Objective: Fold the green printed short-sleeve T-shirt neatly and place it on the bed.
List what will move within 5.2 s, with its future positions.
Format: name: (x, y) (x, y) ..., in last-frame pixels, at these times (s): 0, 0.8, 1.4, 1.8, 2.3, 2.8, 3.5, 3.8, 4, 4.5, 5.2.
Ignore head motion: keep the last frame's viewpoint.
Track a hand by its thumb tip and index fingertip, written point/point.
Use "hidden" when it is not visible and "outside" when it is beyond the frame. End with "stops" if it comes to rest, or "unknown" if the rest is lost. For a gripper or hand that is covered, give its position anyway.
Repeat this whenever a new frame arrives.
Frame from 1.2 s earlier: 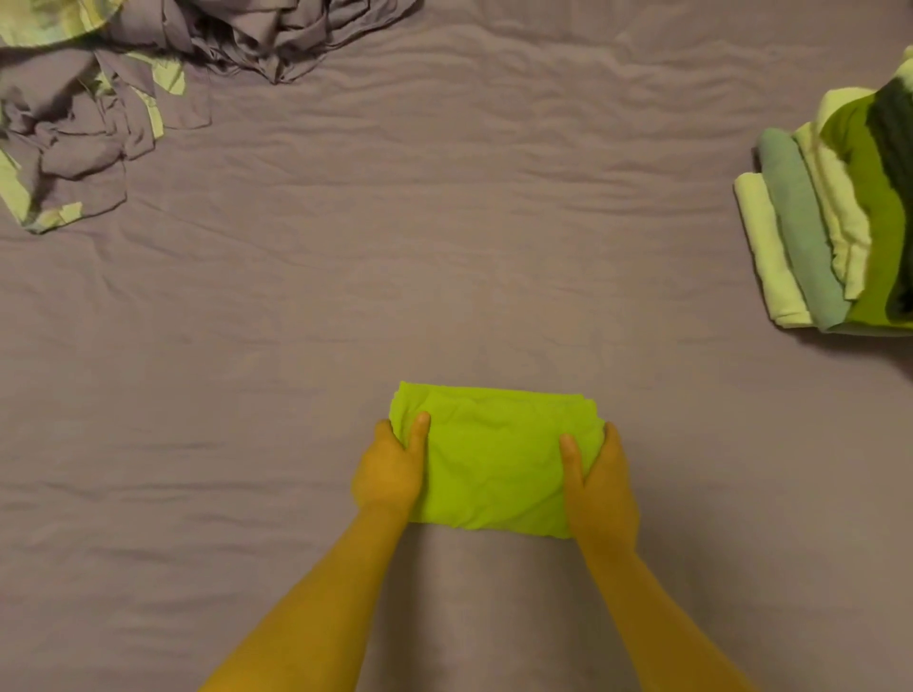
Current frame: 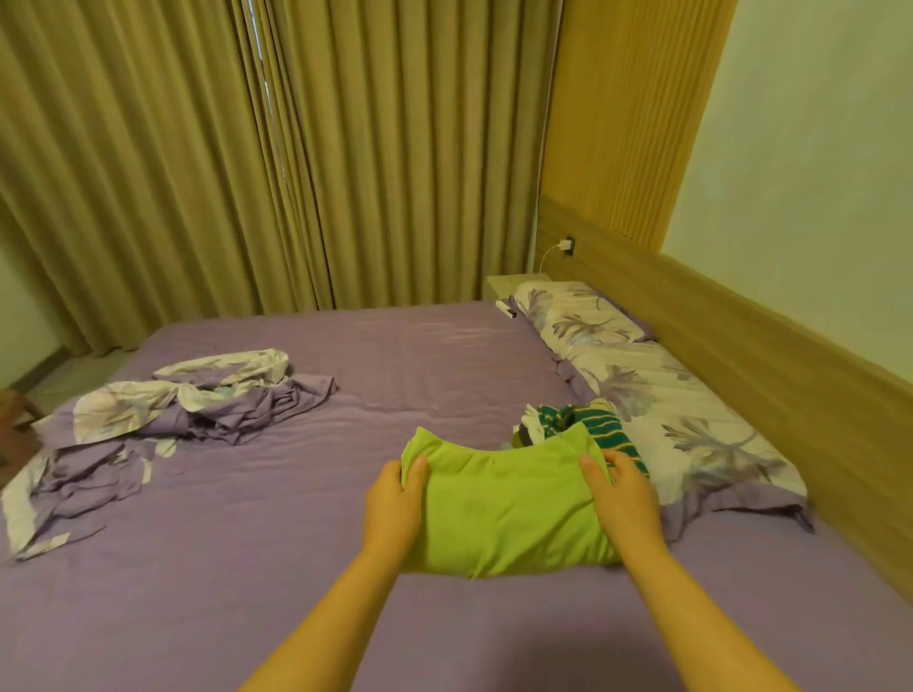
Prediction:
folded lime green T-shirt: (508, 508) (649, 468) (609, 416) (582, 445) (575, 463) (572, 474) (574, 467) (580, 469) (599, 475) (730, 507) (842, 607)
stack of folded clothes: (588, 431) (588, 431) (588, 431) (588, 431) (588, 431) (582, 536) (584, 524) (595, 527) (615, 537) (748, 592) (883, 691)
left hand: (420, 462)/(413, 488) (568, 427)/(574, 446) (551, 393)/(558, 407) (550, 423)/(525, 443) (547, 433)/(501, 471) (541, 446)/(508, 466) (543, 445)/(534, 464) (549, 450)/(541, 475) (567, 455)/(553, 481) (683, 475)/(667, 497) (799, 568)/(761, 593)
right hand: (584, 452)/(587, 453) (708, 430)/(703, 436) (649, 390)/(644, 396) (608, 415)/(617, 418) (598, 436)/(597, 451) (599, 445)/(593, 461) (598, 441)/(593, 455) (611, 443)/(599, 466) (631, 449)/(619, 472) (784, 487)/(763, 501) (890, 579)/(861, 602)

